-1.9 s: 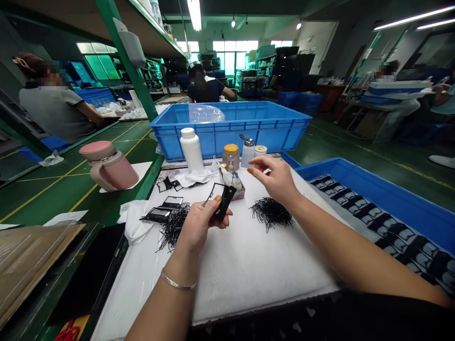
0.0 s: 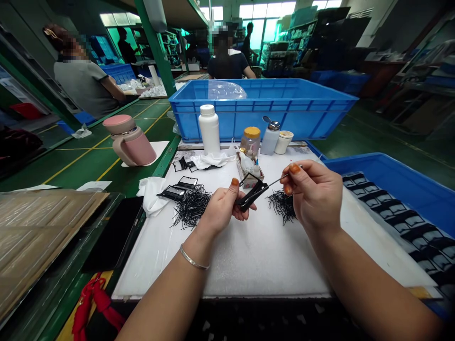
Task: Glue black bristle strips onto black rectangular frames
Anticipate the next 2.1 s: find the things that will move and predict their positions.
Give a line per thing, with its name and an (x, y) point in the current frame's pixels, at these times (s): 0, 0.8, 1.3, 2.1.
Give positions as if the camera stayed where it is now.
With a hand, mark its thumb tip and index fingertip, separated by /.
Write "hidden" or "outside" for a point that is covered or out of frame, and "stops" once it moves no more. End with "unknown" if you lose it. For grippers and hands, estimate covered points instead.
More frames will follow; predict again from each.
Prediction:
black rectangular frame: (252, 191) (252, 191) (245, 187) (262, 201)
thin metal pick: (274, 183) (287, 175) (266, 152) hidden
left hand: (238, 176)/(256, 209) (238, 176)/(256, 209) (232, 172)/(250, 203) (259, 198)/(251, 217)
right hand: (290, 166)/(284, 171) (312, 155)/(307, 161) (276, 134)/(275, 145) (270, 188)/(266, 191)

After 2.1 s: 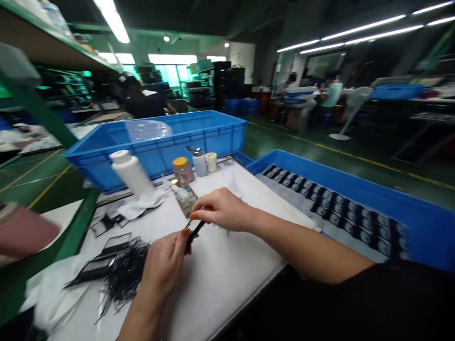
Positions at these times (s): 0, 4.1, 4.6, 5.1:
black rectangular frame: (115, 245) (115, 245) (109, 228) (147, 215)
left hand: (191, 228)/(193, 249) (54, 282)/(66, 272) (101, 258)/(115, 249) (138, 233)/(143, 229)

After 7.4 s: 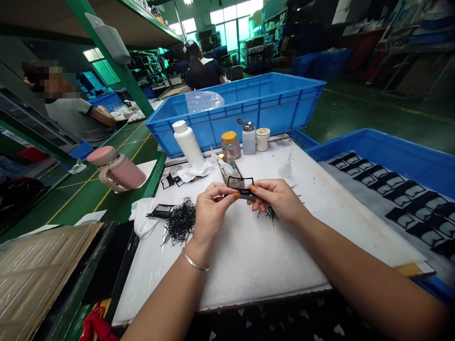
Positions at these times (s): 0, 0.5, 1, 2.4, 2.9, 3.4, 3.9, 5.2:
left hand: (239, 193)/(238, 193) (241, 193)/(240, 193) (241, 193)/(240, 191) (239, 193)/(239, 191) (239, 191)/(230, 181) (238, 192)/(231, 188) (240, 193)/(233, 191) (189, 192)/(193, 189)
right hand: (249, 186)/(246, 194) (247, 189)/(243, 194) (245, 190)/(242, 198) (245, 193)/(240, 197) (245, 195)/(242, 199) (245, 197)/(236, 197) (244, 195)/(243, 203) (245, 190)/(246, 196)

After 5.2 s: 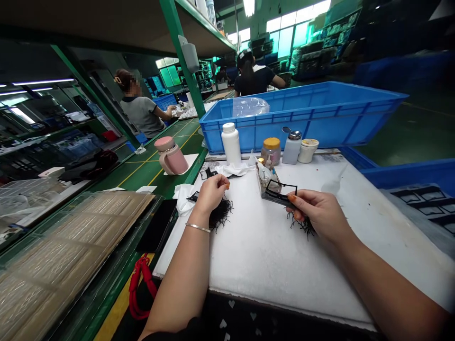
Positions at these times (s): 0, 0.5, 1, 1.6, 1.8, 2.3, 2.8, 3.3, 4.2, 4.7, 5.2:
left hand: (227, 186)/(231, 184) (268, 192)/(262, 190) (277, 196)/(274, 186) (276, 195)/(272, 184) (276, 196)/(272, 184) (276, 196)/(272, 186) (276, 196)/(272, 186) (278, 196)/(273, 187) (280, 197)/(275, 196) (279, 197)/(274, 197) (276, 196)/(271, 197)
right hand: (287, 195)/(285, 202) (288, 194)/(288, 207) (286, 194)/(281, 197) (286, 197)/(280, 197) (286, 196)/(280, 197) (286, 195)/(280, 198) (283, 202)/(280, 200) (284, 201)/(286, 204) (288, 204)/(286, 202) (284, 198)/(287, 202) (290, 190)/(283, 201)

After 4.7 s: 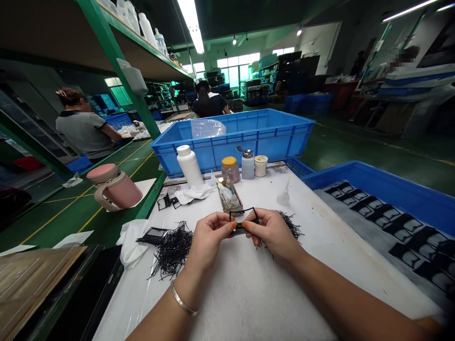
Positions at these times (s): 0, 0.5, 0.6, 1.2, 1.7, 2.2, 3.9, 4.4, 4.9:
small white glue squeeze bottle: (284, 197) (284, 197) (284, 197) (284, 197) (284, 197) (284, 197) (284, 197) (285, 184) (265, 222)
black rectangular frame: (243, 221) (242, 221) (241, 221) (248, 223) (237, 220) (247, 249) (239, 234) (235, 232) (235, 229)
left hand: (238, 222)/(235, 222) (235, 222)/(231, 222) (235, 222)/(231, 222) (243, 231)/(241, 234) (238, 224)/(233, 224) (247, 250)/(245, 263) (239, 232)/(239, 241) (234, 229)/(236, 238) (231, 227)/(235, 237)
right hand: (242, 222)/(247, 225) (247, 213)/(243, 224) (249, 211)/(247, 226) (253, 208)/(254, 229) (246, 216)/(247, 229) (249, 237)/(260, 247) (279, 190)/(296, 170) (279, 187)/(281, 177) (260, 222)/(260, 215)

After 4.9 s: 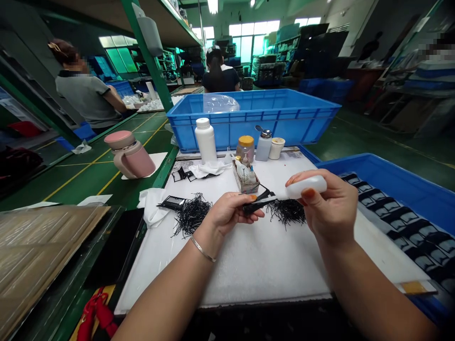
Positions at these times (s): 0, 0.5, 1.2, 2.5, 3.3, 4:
small white glue squeeze bottle: (304, 188) (295, 197) (294, 197) (312, 192) (314, 191) (312, 166)
right hand: (298, 188)/(294, 184) (290, 198)/(286, 194) (286, 200)/(284, 195) (312, 192)/(304, 191) (315, 189)/(304, 188) (304, 172)/(309, 166)

